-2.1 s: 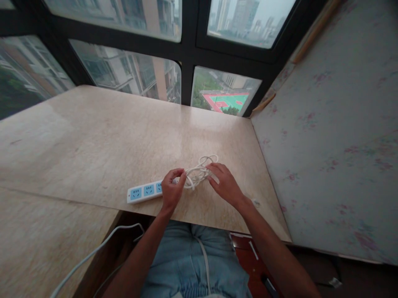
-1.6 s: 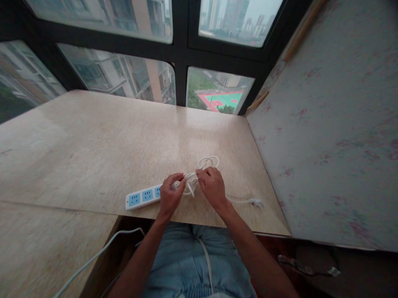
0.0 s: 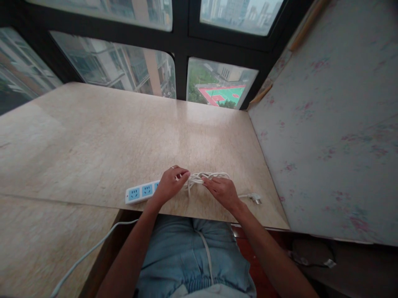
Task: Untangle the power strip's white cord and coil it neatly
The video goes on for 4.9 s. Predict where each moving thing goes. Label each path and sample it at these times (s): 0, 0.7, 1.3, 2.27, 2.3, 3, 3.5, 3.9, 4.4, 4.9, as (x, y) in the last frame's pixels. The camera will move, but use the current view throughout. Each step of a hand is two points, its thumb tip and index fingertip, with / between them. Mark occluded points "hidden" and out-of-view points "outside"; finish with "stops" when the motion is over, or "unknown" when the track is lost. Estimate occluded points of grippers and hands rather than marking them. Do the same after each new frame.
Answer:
white power strip with blue sockets and cord: (150, 190) (150, 191) (153, 190) (143, 192) (142, 192) (147, 192) (168, 183) (166, 185) (157, 190) (161, 188)
left hand: (189, 173)/(191, 175) (182, 170)/(183, 173) (195, 168)/(195, 169) (193, 168)/(193, 169) (192, 167)/(192, 168) (179, 161)/(178, 161) (166, 163)/(163, 165) (152, 160)/(152, 165) (194, 170)/(190, 165) (244, 191)/(254, 179)
right hand: (205, 184)/(201, 179) (206, 186)/(202, 182) (206, 188)/(203, 183) (207, 187)/(206, 184) (207, 186)/(206, 184) (207, 188)/(204, 183) (209, 181)/(206, 176) (210, 183)/(207, 178) (221, 192)/(217, 179) (231, 202)/(223, 198)

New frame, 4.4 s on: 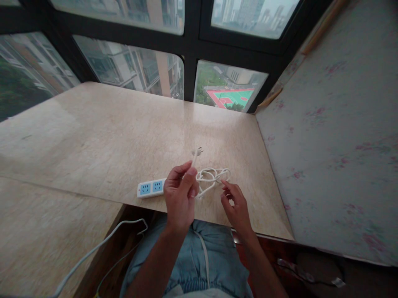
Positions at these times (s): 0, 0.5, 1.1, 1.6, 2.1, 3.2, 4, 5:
white power strip with blue sockets and cord: (159, 187) (163, 186) (156, 187) (117, 178) (105, 173) (116, 172) (120, 170) (119, 170)
left hand: (196, 170)/(192, 166) (246, 195)/(257, 184) (186, 183)/(189, 178) (148, 169)/(151, 166) (139, 166)/(141, 159) (219, 174)/(220, 170) (225, 176)/(222, 178) (219, 202)/(219, 202)
right hand: (223, 194)/(219, 181) (232, 206)/(224, 201) (251, 188)/(250, 182) (269, 166)/(269, 158) (259, 164)/(259, 158) (232, 172)/(229, 168) (228, 173)/(225, 173) (227, 171)/(225, 171)

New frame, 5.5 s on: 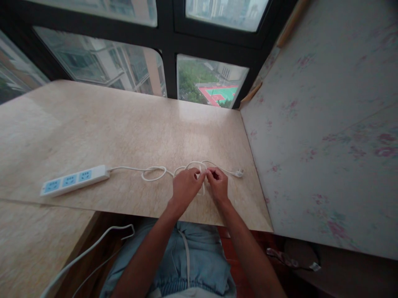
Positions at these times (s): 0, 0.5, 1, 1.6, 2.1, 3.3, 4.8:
white power strip with blue sockets and cord: (76, 179) (77, 179) (75, 180) (75, 179) (69, 181) (66, 181) (63, 179)
left hand: (204, 172)/(200, 175) (195, 207)/(190, 212) (176, 176)/(176, 182) (173, 179)/(174, 179) (147, 172)/(155, 175) (170, 179)/(175, 174) (159, 176)/(164, 176)
right hand: (206, 171)/(206, 172) (207, 170)/(206, 171) (206, 170)/(204, 171) (207, 170)/(205, 172) (211, 171)/(211, 163) (241, 163)/(234, 162) (242, 160)/(244, 154)

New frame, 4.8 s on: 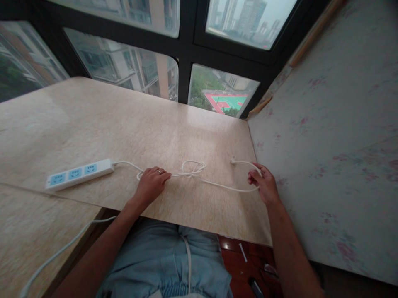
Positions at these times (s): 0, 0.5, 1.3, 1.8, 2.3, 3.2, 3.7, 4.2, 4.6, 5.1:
white power strip with blue sockets and cord: (81, 173) (83, 173) (76, 174) (74, 176) (74, 180) (85, 183) (92, 184) (100, 185) (117, 181) (124, 179)
left hand: (166, 178)/(171, 178) (172, 185)/(172, 183) (155, 188)/(153, 180) (159, 198)/(165, 184) (143, 184)/(145, 180) (151, 175)/(154, 182) (155, 182)/(161, 187) (146, 184)/(153, 189) (144, 182)/(152, 186) (143, 181)/(152, 185)
right hand: (250, 170)/(252, 165) (249, 189)/(251, 183) (192, 183)/(187, 175) (161, 178)/(161, 179) (162, 170)/(163, 169) (173, 184)/(166, 181) (163, 177)/(166, 178) (165, 176)/(165, 179) (184, 168)/(183, 170) (188, 172)/(188, 180)

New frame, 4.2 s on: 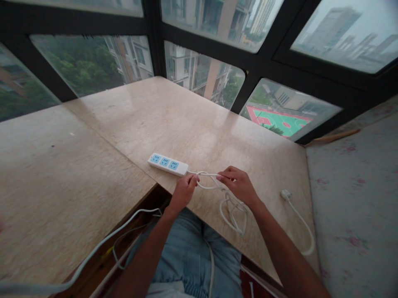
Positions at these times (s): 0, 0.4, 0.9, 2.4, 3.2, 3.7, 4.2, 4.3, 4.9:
white power strip with blue sockets and cord: (169, 164) (182, 166) (188, 166) (225, 172) (246, 172) (221, 131) (187, 136) (185, 141) (160, 141)
left hand: (197, 176)/(200, 183) (197, 174)/(201, 180) (197, 173)/(201, 180) (194, 173)/(193, 182) (209, 162)/(212, 168) (201, 184)/(197, 193) (184, 158)/(153, 141) (185, 155)/(162, 137) (166, 152)/(158, 150)
right hand: (218, 176)/(215, 178) (238, 175)/(234, 177) (244, 182)/(238, 189) (263, 163)/(260, 164) (264, 163)/(267, 157) (248, 121)/(255, 117) (206, 123)/(208, 120) (204, 125)/(206, 122) (218, 159)/(215, 160)

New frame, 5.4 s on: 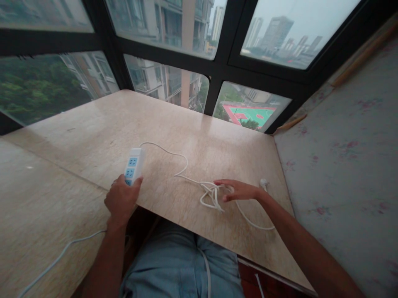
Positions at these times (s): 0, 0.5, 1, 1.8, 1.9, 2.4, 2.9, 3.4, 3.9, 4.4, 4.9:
white power strip with blue sockets and cord: (133, 166) (137, 171) (143, 171) (148, 174) (148, 174) (156, 172) (154, 171) stops
left hand: (140, 177)/(129, 181) (143, 179)/(131, 181) (148, 179)/(136, 169) (231, 196)/(228, 187) (228, 189)/(225, 188) (232, 180)/(228, 186) (231, 179)/(229, 188) (223, 175)/(221, 184) (233, 182)/(230, 191) (231, 182)/(229, 191) (223, 178)/(222, 185)
right hand: (222, 200)/(213, 184) (239, 181)/(234, 180) (256, 175)/(252, 177) (239, 173)/(233, 173) (244, 171)/(239, 167) (246, 205)/(242, 198) (246, 196)/(243, 193) (248, 198)/(241, 197) (269, 211)/(267, 202) (238, 190)/(231, 191) (273, 211)/(269, 210)

